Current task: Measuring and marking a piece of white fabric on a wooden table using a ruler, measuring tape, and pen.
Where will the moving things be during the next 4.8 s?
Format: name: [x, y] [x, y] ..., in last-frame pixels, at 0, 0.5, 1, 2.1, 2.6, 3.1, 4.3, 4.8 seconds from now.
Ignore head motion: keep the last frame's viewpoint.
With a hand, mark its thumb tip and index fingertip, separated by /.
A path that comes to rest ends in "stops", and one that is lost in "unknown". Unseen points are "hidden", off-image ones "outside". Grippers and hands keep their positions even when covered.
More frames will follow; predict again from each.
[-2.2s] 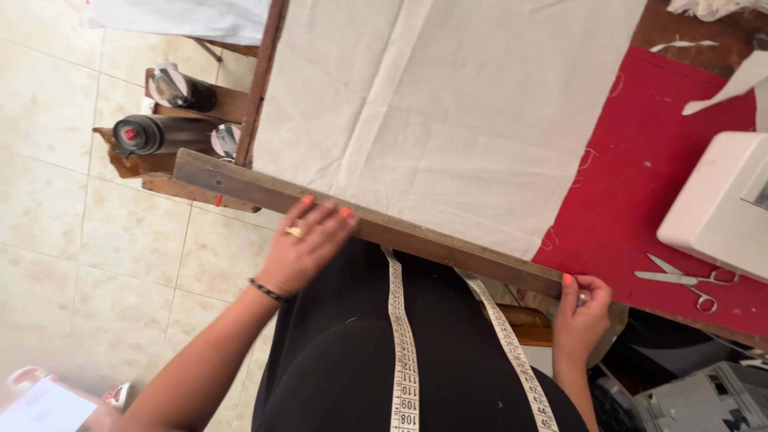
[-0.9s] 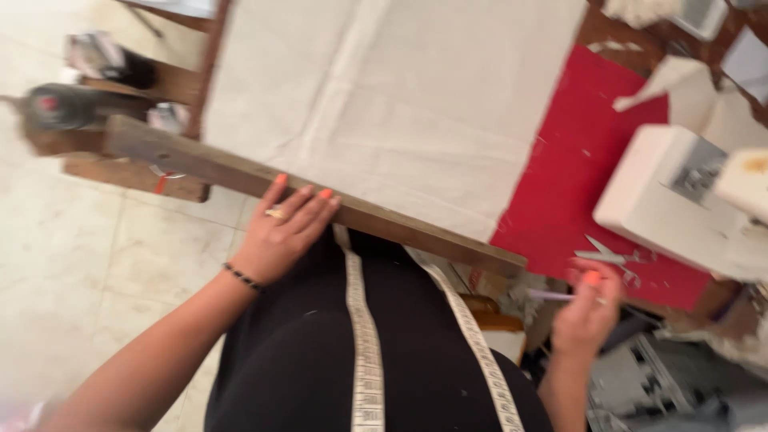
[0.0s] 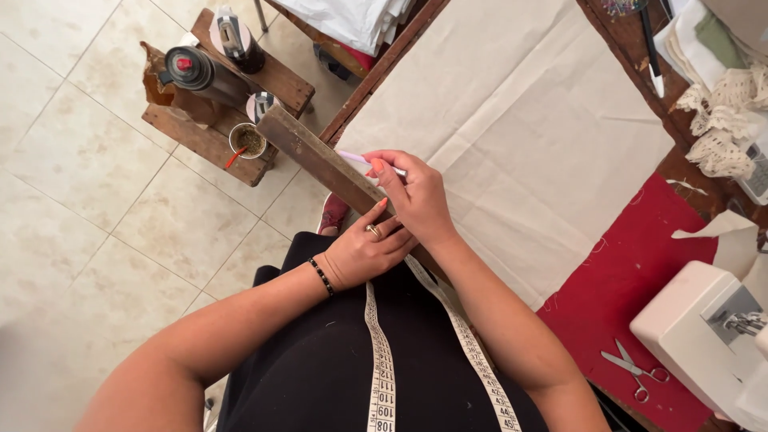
long wooden ruler: [385, 217] [411, 230] [419, 234] [412, 223] [412, 221] [395, 224] [427, 232] [421, 229]
lilac pen: [371, 163] [414, 196] [439, 213] [447, 197] [599, 344] [556, 379] [493, 260] [469, 244]
right hand: [378, 161]/[369, 154] [422, 193]/[414, 186] [446, 213]/[438, 206] [453, 191]/[443, 193] [587, 325]/[589, 352] [543, 360]/[542, 379] [539, 255]/[488, 248] [471, 240]/[464, 237]

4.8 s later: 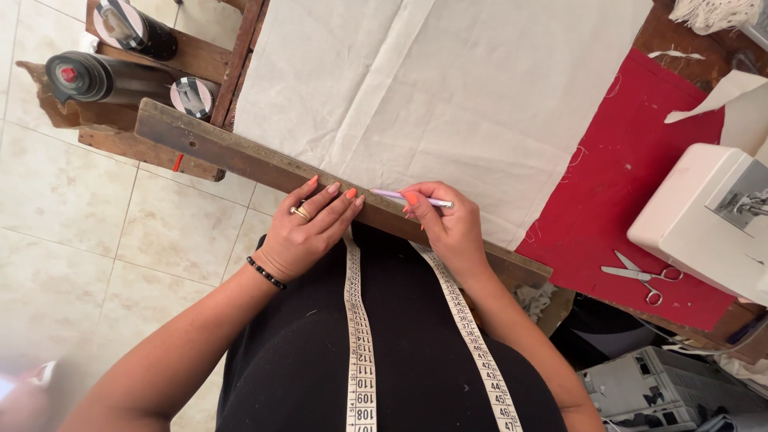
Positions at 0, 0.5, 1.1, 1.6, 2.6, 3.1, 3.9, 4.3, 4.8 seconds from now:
long wooden ruler: [344, 199] [348, 199] [361, 209] [338, 280] [572, 152] [632, 204] [647, 185] stops
lilac pen: [412, 198] [480, 223] [599, 290] [514, 311] [557, 324] [546, 330] [605, 184] [593, 202] [593, 202]
left hand: [350, 210]/[362, 201] [352, 208]/[364, 201] [351, 220]/[367, 209] [334, 295]/[354, 282] [422, 179]/[490, 185] [331, 158]/[347, 115] [354, 199]/[370, 186] unknown
right hand: [411, 193]/[406, 191] [481, 215]/[475, 215] [613, 286]/[587, 289] [506, 340]/[506, 318] [523, 316]/[543, 308] [522, 308]/[547, 318] [596, 189]/[616, 165] unknown

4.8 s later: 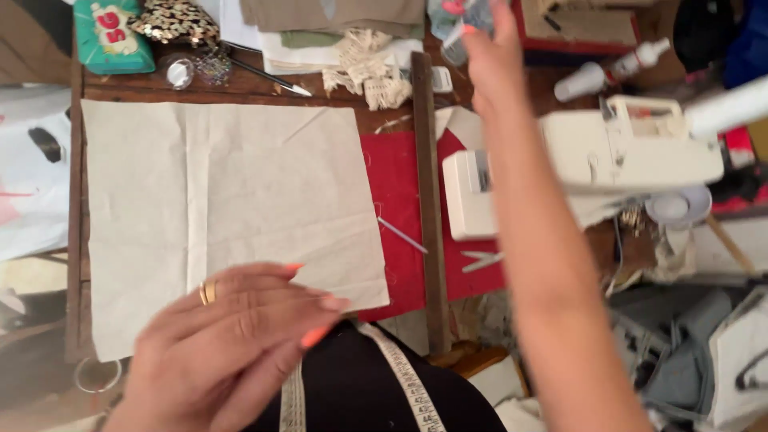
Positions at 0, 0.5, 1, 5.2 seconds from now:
eyeglasses: [505, 65] [494, 39] [355, 140] hidden
right hand: [469, 41]/[485, 10] [495, 54]/[491, 58] [390, 55]/[386, 42] unknown

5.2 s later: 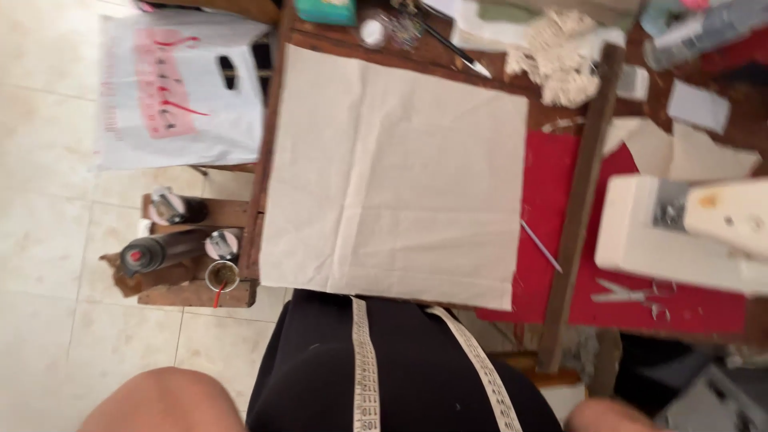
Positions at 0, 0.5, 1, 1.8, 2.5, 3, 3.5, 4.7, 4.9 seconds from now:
yellow and white measuring tape: [365, 362] [365, 362] [365, 362] [365, 362] [349, 330] [387, 242] [366, 209] [346, 182] [348, 181]

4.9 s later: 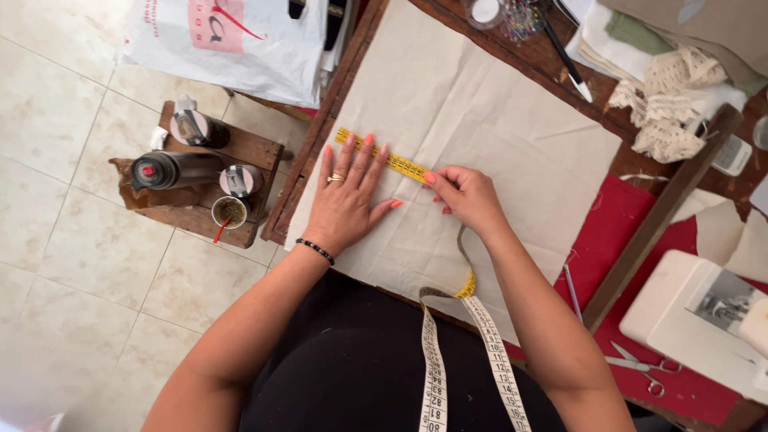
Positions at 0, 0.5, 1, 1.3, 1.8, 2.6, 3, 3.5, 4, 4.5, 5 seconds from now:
yellow and white measuring tape: [406, 167] [444, 189] [463, 193] [460, 191] [458, 190] [458, 191] [452, 202] [448, 222] [440, 242] [439, 237] [415, 259]
square of white fabric: [454, 178] [454, 178] [454, 178] [454, 178] [454, 178] [454, 178] [454, 178] [454, 178] [448, 202] [445, 192] [440, 193]
left hand: [402, 203]/[387, 147] [402, 205]/[388, 147] [405, 203]/[389, 146] [405, 203]/[388, 146] [404, 203]/[387, 146] [403, 201]/[388, 147] [390, 202]/[383, 159] [391, 221]/[390, 181] [342, 255]/[362, 239] [353, 219]/[377, 195] [319, 245]/[336, 229]
right hand: [429, 175]/[427, 183] [526, 232]/[518, 231] [575, 245]/[575, 242] [572, 243]/[577, 239] [573, 247]/[577, 242] [573, 249]/[576, 243] [571, 259]/[575, 253] [554, 292]/[556, 291] [552, 311]/[552, 309] [552, 309]/[553, 306] [536, 327]/[533, 325]

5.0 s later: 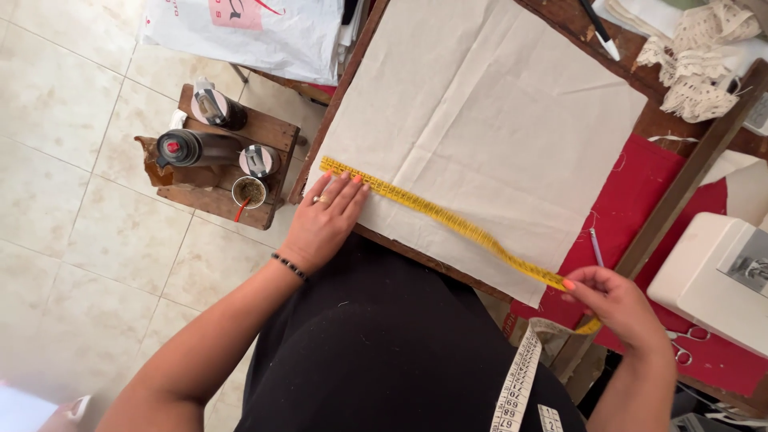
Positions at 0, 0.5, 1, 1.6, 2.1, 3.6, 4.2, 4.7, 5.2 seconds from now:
yellow and white measuring tape: [446, 217] [439, 226] [440, 227] [434, 228] [432, 225] [436, 229] [449, 236] [508, 135] [501, 117]
left hand: [352, 201]/[368, 186] [363, 227]/[356, 195] [360, 226]/[356, 194] [356, 228]/[355, 202] [363, 228]/[360, 195] [361, 223]/[362, 195] [345, 196]/[342, 183] [398, 67]/[393, 56] [434, 122]/[420, 64]
right hand: [569, 284]/[566, 284] [561, 278]/[560, 276] [557, 286]/[556, 284] [556, 283]/[560, 280] [556, 280]/[557, 283] [552, 283]/[558, 281] [548, 283]/[553, 282] [613, 203]/[612, 204] [617, 173]/[618, 175]

